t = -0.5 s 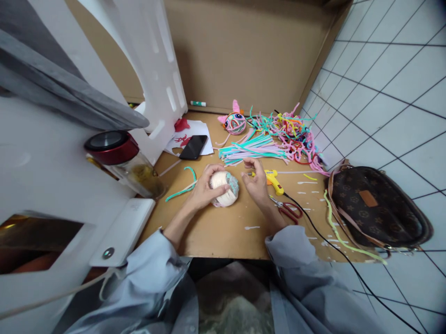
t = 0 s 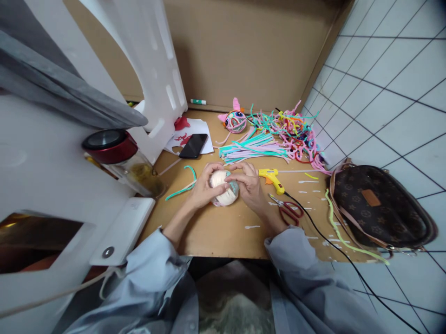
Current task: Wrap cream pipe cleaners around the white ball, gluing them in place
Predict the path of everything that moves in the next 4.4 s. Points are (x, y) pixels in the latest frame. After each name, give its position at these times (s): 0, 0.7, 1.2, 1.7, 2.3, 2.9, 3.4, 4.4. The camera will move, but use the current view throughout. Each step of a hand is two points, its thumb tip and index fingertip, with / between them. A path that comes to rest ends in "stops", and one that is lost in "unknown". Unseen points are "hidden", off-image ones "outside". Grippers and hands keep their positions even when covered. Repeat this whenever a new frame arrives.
left hand: (229, 186)/(223, 172) (229, 186)/(226, 179) (231, 184)/(226, 179) (234, 198)/(229, 176) (233, 196)/(230, 172) (228, 194)/(228, 173) (229, 195)/(228, 175) (229, 190)/(227, 171)
right hand: (234, 177)/(224, 183) (235, 179)/(224, 184) (235, 179)/(224, 183) (237, 177)/(224, 180) (235, 178)/(226, 178) (226, 186)/(224, 180) stops

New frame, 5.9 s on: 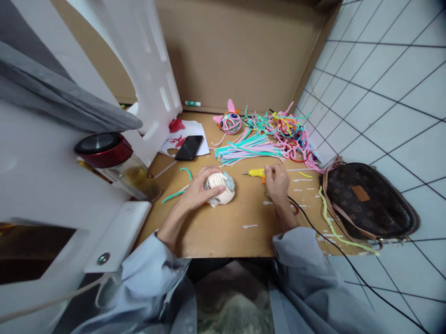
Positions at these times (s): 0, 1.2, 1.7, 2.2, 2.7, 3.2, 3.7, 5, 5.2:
yellow hot glue gun: (261, 173) (258, 166) (252, 168) (251, 169) (251, 170) (250, 170) (250, 171) (259, 173) (258, 175)
right hand: (268, 166)/(266, 173) (255, 177)/(264, 169) (252, 178)/(259, 171) (252, 179)/(259, 171) (252, 180)/(257, 173) (253, 180)/(257, 174) (253, 180)/(256, 174) (259, 180)/(265, 177) (259, 182)/(267, 179)

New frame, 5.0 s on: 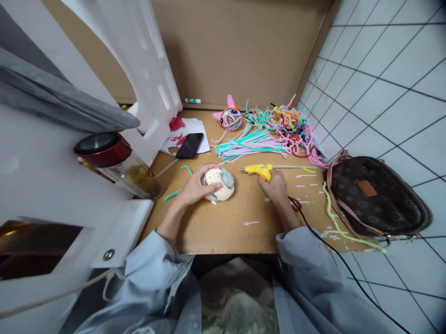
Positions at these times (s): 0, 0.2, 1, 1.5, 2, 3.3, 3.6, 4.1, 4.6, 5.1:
left hand: (222, 185)/(220, 170) (221, 185)/(219, 170) (221, 185)/(219, 170) (222, 185)/(219, 170) (222, 185)/(220, 170) (222, 183)/(222, 177) (227, 196)/(223, 176) (231, 201)/(222, 172) (225, 192)/(222, 171) (226, 194)/(223, 171)
right hand: (260, 177)/(266, 174) (260, 179)/(269, 176) (222, 173)/(221, 176) (224, 178)/(223, 181) (223, 179)/(222, 183) (223, 178)/(221, 182) (222, 177)/(222, 182) (227, 178)/(221, 178) (229, 178)/(220, 177) (238, 170)/(229, 168)

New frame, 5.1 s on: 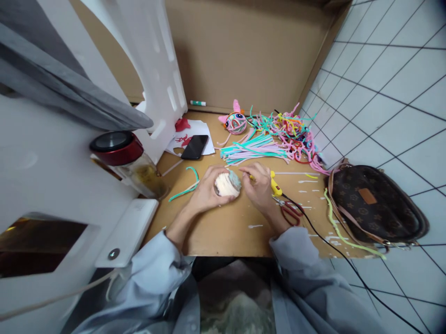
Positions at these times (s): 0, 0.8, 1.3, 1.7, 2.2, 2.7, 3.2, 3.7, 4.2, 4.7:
ball wrapped in cream pipe cleaners: (227, 185) (212, 173) (210, 173) (216, 176) (225, 182) (226, 182) (226, 183) (227, 183) (226, 182) (222, 183)
cream pipe cleaner: hidden hidden hidden hidden hidden hidden hidden (217, 162) (282, 209) (243, 228)
left hand: (232, 196)/(230, 174) (194, 160)/(210, 159) (194, 161)/(209, 160) (210, 170)/(211, 162) (231, 189)/(223, 169) (230, 190)/(224, 170) (231, 190)/(225, 170) (232, 192)/(227, 171) (231, 191)/(226, 170) (225, 190)/(222, 170)
right hand: (246, 174)/(236, 171) (238, 182)/(234, 168) (219, 190)/(221, 165) (231, 191)/(225, 186) (251, 148)/(244, 141) (251, 156)/(241, 153) (239, 144)/(234, 143) (247, 124)/(240, 119) (284, 162)/(292, 160) (243, 175)/(238, 175)

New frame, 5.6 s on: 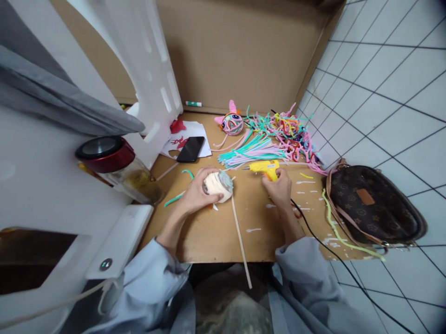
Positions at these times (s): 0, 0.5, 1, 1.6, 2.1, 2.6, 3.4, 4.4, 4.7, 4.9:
yellow hot glue gun: (266, 167) (256, 170) (253, 171) (251, 172) (252, 171) (253, 172) (254, 172) (269, 174) (268, 176) (271, 178)
right hand: (264, 176)/(271, 174) (253, 179)/(258, 179) (252, 180)/(254, 176) (252, 181)/(253, 177) (253, 182)/(254, 177) (254, 181)/(255, 178) (255, 182)/(254, 179) (267, 180)/(272, 179) (267, 177)/(274, 176) (251, 179)/(248, 180)

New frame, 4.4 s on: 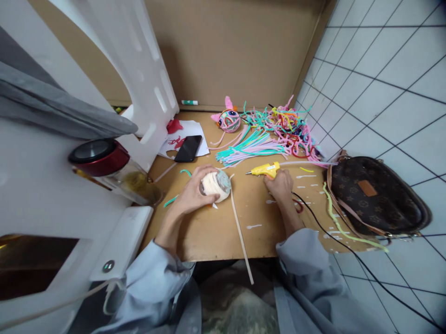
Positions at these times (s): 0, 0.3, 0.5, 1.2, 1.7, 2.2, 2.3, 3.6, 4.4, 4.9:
cream pipe cleaner: (240, 231) (240, 231) (240, 231) (246, 217) (274, 198) (253, 225) (241, 225) (236, 238) (237, 235) (238, 234)
right hand: (266, 176)/(272, 175) (266, 173)/(273, 171) (249, 176)/(246, 177) (240, 172)/(236, 167) (242, 164)/(238, 162) (232, 183)/(223, 182) (233, 184)/(223, 183) (217, 193)/(217, 197) (216, 189)/(216, 193) (218, 189)/(216, 191)

